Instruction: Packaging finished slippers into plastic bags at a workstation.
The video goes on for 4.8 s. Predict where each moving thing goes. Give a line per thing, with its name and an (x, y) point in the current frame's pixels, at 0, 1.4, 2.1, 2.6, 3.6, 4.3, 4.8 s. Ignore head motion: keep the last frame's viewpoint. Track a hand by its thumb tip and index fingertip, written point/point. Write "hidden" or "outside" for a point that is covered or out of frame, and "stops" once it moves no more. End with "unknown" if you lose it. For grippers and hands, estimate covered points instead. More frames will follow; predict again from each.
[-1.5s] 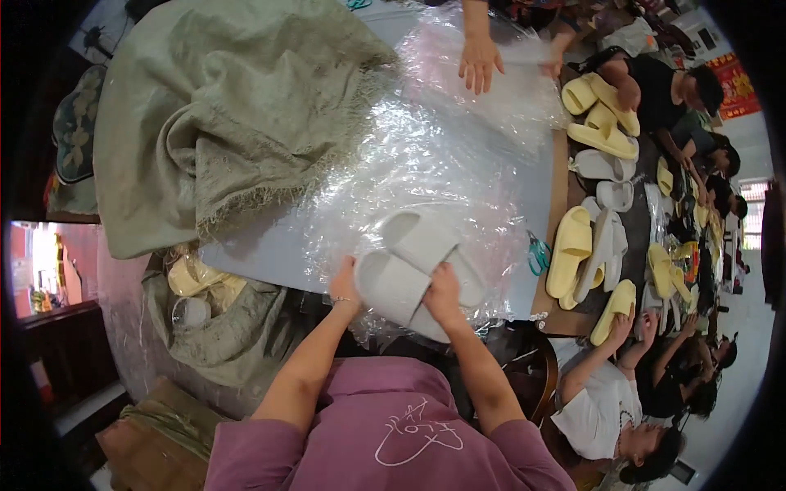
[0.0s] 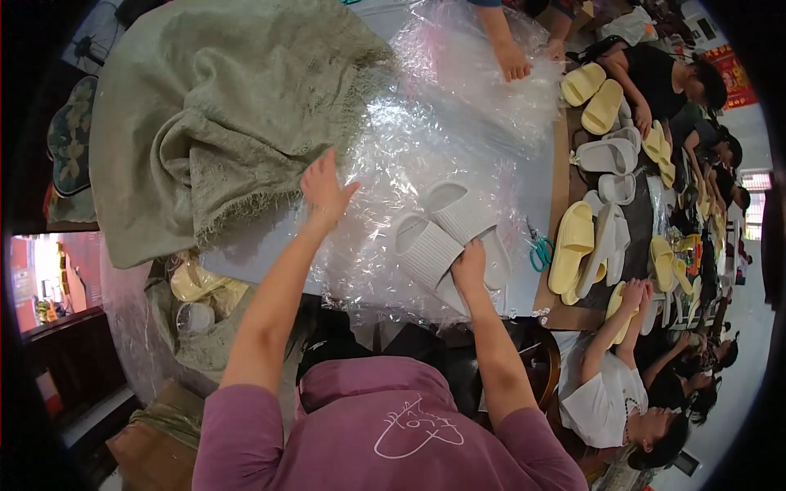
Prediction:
pair of gray slippers: (450, 245) (430, 236) (412, 225) (447, 229) stops
left hand: (353, 193)/(331, 167) (467, 283)/(472, 255) (356, 214)/(366, 189) (429, 223)/(429, 185) unknown
right hand: (459, 252)/(460, 238) (425, 247)/(429, 231) (414, 234)/(413, 223) (497, 230)/(501, 225) (486, 220)/(487, 220) (506, 306)/(509, 307) (443, 233)/(442, 219)

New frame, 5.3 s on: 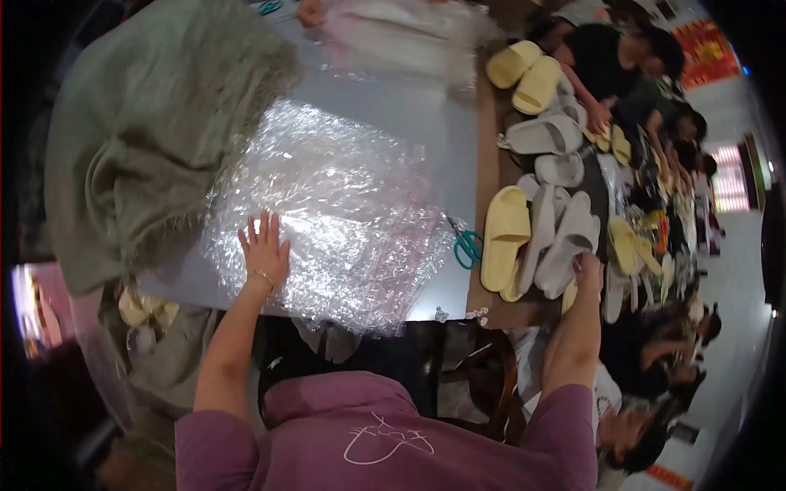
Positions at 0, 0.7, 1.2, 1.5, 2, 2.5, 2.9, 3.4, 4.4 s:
pair of gray slippers: (559, 242) (512, 238) (512, 238) (512, 238) hidden hidden hidden hidden hidden
stack of clear plastic bags: (332, 218) (287, 221) (293, 226) (305, 227) (311, 135) (309, 169) (321, 168) (314, 210) (353, 118)
left hand: (284, 244)/(272, 215) (258, 260)/(239, 276) (274, 266)/(251, 279) (271, 265)/(276, 263) (271, 248)/(274, 241) (248, 235)/(232, 204) (225, 229)/(223, 215) (246, 197)/(225, 178) (293, 98)/(289, 101)
right hand: (578, 244)/(574, 240) (317, 192)/(327, 142) (344, 149)/(359, 148) (352, 184)/(364, 173) (404, 212)/(414, 177) (371, 241)/(391, 207) (376, 250)/(379, 234) (379, 218)/(400, 198) (424, 129)/(426, 120)

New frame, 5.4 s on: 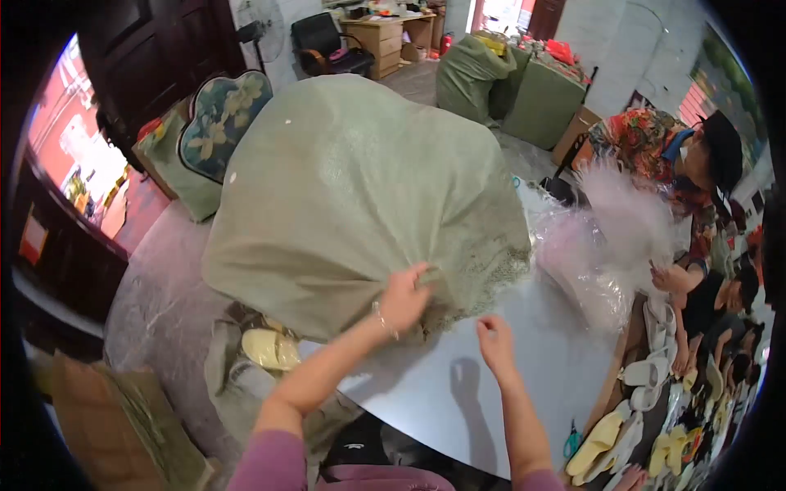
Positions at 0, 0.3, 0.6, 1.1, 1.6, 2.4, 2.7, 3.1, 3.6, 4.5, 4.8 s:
large green woven sack: (362, 203) (335, 190) (337, 188) (328, 180) (349, 209) (362, 218) (367, 225) (343, 214) (339, 209) (377, 241) (383, 242)
bagged pair of gray slippers: hidden hidden hidden hidden (444, 278) (508, 321) (518, 318) stops
pair of yellow slippers: hidden hidden hidden hidden (433, 312) (505, 387) stops
clear plastic bag: hidden hidden hidden hidden (434, 315) (506, 389) stops
bagged pair of yellow slippers: hidden hidden hidden hidden hidden hidden hidden hidden (371, 263) (634, 304) (550, 362)
bagged pair of yellow slippers: hidden hidden hidden hidden hidden hidden hidden hidden hidden (640, 273) (543, 317)
left hand: (406, 280)/(406, 269) (266, 193)/(265, 176) (231, 169)/(221, 161) (355, 234)/(363, 223) (419, 247)/(399, 235) (376, 246)/(366, 234) (325, 201)/(337, 159) (304, 241)/(323, 225) (334, 183)/(333, 162) (364, 199)/(363, 167) (352, 219)/(358, 186)
right hand: (471, 336)/(473, 333) (423, 231)/(423, 218) (434, 171)/(459, 165) (423, 194)/(431, 198) (469, 274)/(464, 274) (541, 348)/(558, 345) (400, 267)/(406, 261) (343, 244)/(361, 224) (377, 261)/(384, 255) (622, 367)/(632, 342) (539, 366)/(544, 341)

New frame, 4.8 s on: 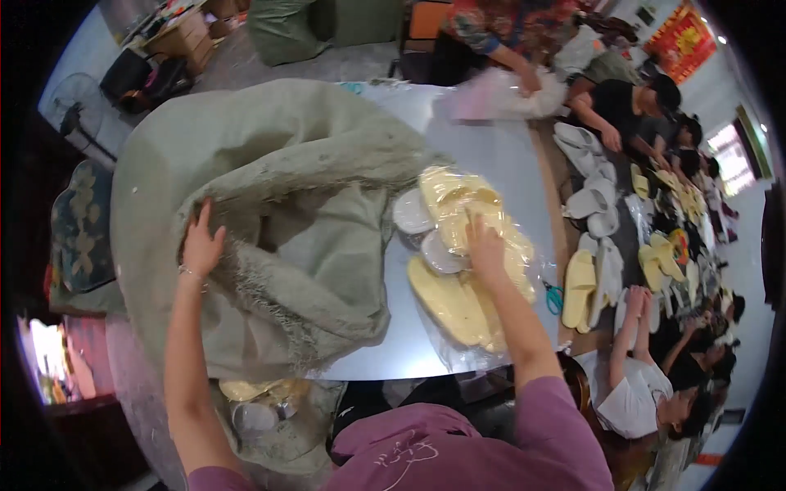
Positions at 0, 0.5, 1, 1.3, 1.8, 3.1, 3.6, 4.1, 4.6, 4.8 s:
large green woven sack: (264, 221) (238, 223) (206, 228) (206, 226) (213, 224) (238, 219) (273, 216) (258, 219) (216, 232) (239, 234)
bagged pair of yellow slippers: (491, 239) (550, 242) stops
bagged pair of yellow slippers: (457, 203) (516, 154) stops
bagged pair of gray slippers: hidden hidden hidden hidden hidden hidden hidden (457, 203) (333, 191) (339, 226)
bagged pair of yellow slippers: hidden hidden hidden hidden hidden hidden hidden hidden (404, 214) (417, 192)
left hand: (218, 227)/(204, 194) (189, 332)/(160, 339) (208, 309)/(215, 305) (208, 320)/(216, 316) (207, 324)/(222, 327) (157, 266)/(149, 259) (290, 282)/(287, 253) (279, 240)/(276, 223) (175, 220)/(159, 210) (298, 272)/(288, 246)
right hand: (479, 251)/(471, 225) (310, 253)/(312, 246) (223, 264)/(221, 256) (205, 271)/(203, 264) (185, 257)/(184, 248) (330, 239)/(335, 221) (484, 236)/(488, 235) (493, 248)/(495, 239) (371, 264)/(374, 253) (347, 292)/(345, 277)

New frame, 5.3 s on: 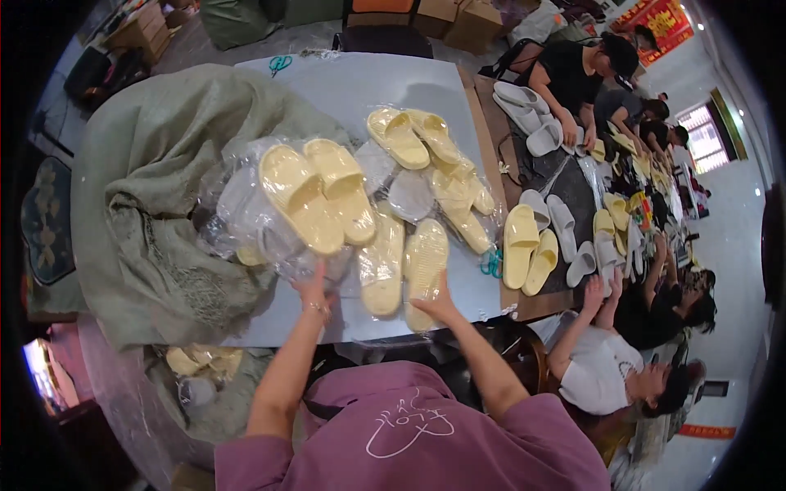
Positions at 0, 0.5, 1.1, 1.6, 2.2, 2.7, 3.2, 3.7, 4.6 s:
pair of yellow slippers: (404, 266) (412, 235) (416, 293) (402, 289) (396, 292) (478, 311) (467, 294) (431, 282) (425, 285)
clear plastic bag: (403, 275) (412, 248) (425, 295) (407, 290) (398, 289) (409, 293) (384, 283) (381, 295) (410, 283)
left hand: (325, 261)/(295, 275) (338, 260)/(322, 275) (495, 256)/(485, 261) (350, 299)/(330, 287) (341, 296)/(336, 300) (344, 278)/(344, 282) (340, 278)/(342, 282) (339, 317)/(331, 309) (389, 300)/(386, 263)
right hand: (417, 299)/(447, 268) (435, 295)/(457, 261) (472, 301)/(463, 297) (456, 292)/(458, 291) (408, 307)/(406, 283) (482, 318)/(480, 311) (473, 303)/(480, 296) (434, 287)/(439, 278) (462, 286)/(462, 275)

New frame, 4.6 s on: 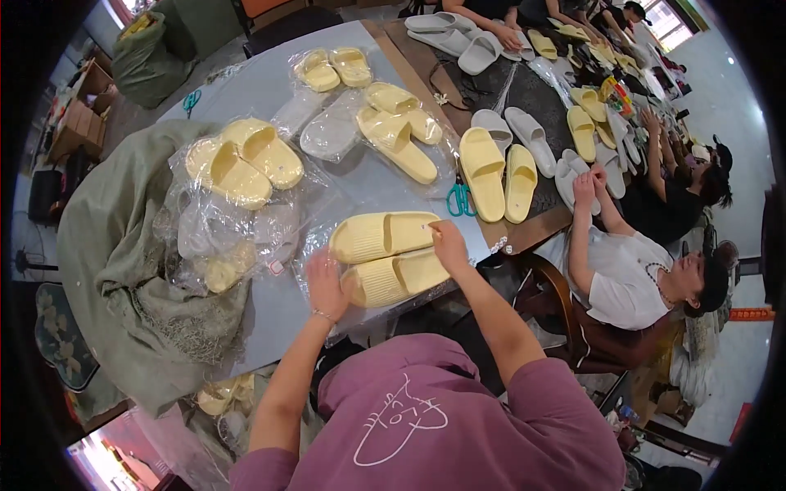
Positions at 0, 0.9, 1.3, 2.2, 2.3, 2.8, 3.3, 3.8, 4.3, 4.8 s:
pair of yellow slippers: (388, 257) (388, 257) (388, 257) (388, 257) (388, 257) (388, 257) (388, 257) (388, 257) (383, 245) (377, 272)
clear plastic bag: (368, 264) (368, 264) (368, 264) (368, 264) (368, 264) (368, 264) (368, 264) (368, 264) (348, 255) (371, 258)
left hand: (356, 283)/(336, 248) (397, 289)/(388, 246) (397, 283)/(389, 237) stops
right hand: (429, 240)/(424, 229) (422, 232)/(422, 230) (467, 251)/(467, 250) (280, 467)/(288, 452) (285, 474)/(290, 467) (287, 477)/(292, 458) (287, 468)/(294, 446) (342, 302)/(338, 295) (399, 249)/(391, 241) (380, 280)/(374, 271)

